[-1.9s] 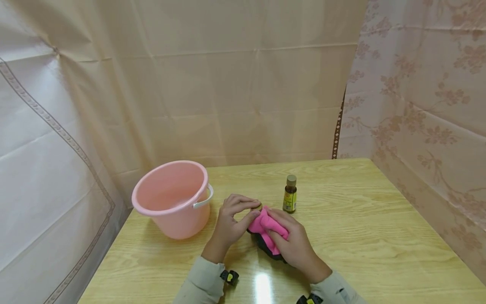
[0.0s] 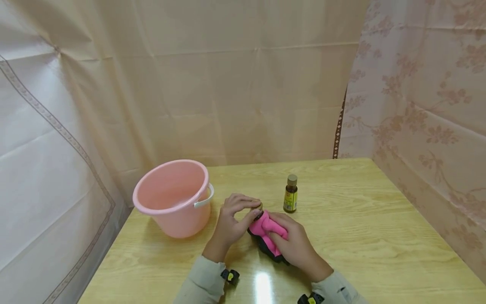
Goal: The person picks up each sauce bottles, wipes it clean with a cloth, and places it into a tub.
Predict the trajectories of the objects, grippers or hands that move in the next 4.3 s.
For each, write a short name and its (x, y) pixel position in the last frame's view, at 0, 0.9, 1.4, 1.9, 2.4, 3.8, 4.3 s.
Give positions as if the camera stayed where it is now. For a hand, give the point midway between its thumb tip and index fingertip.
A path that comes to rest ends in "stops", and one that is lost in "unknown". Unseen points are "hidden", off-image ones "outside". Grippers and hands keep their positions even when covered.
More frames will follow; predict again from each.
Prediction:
brown sauce bottle with gold cap: (257, 214) (257, 217) (258, 218) (257, 216) (256, 212) (244, 195) (222, 169)
left hand: (261, 209) (261, 209) (259, 207) (261, 209) (261, 211) (242, 177) (216, 145)

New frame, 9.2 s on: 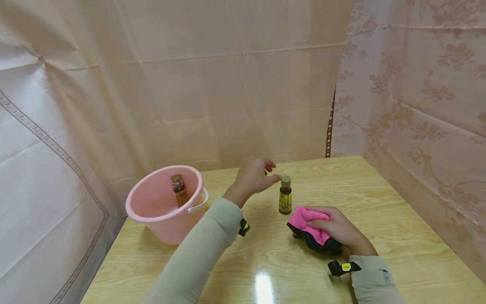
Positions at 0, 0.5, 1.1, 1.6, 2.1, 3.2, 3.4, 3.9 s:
dark sauce bottle with yellow label: (286, 197) (285, 197) (283, 202) (278, 212) (271, 223) (264, 225) stops
pink cloth with black edge: (310, 228) (319, 214) (314, 214) (306, 212) (291, 216) (282, 227) (281, 228) (280, 233)
left hand: (279, 173) (292, 180) (289, 184) (284, 194) (275, 205) (268, 207) stops
right hand: (305, 215) (318, 199) (314, 200) (308, 196) (290, 204) (276, 219) (275, 220) (275, 225)

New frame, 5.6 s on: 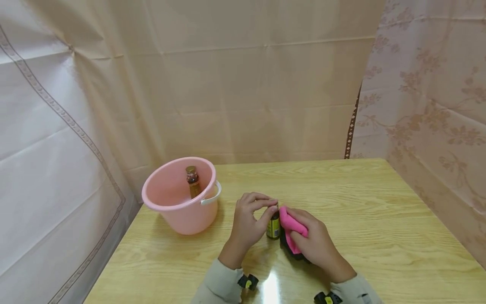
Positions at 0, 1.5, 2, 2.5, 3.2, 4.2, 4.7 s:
right hand: (288, 219) (288, 229) (287, 225) (287, 218) (287, 222) (286, 228) (287, 224)

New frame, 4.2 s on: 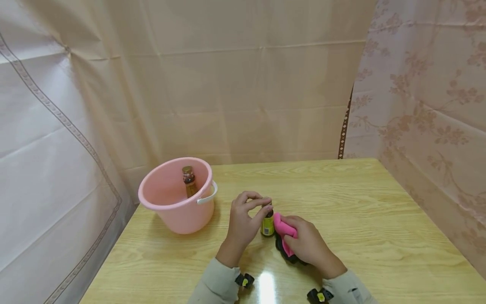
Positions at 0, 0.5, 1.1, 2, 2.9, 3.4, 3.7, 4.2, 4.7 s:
right hand: (281, 226) (281, 222) (281, 216) (281, 225) (281, 225) (282, 217) (282, 216) (283, 221) (283, 227)

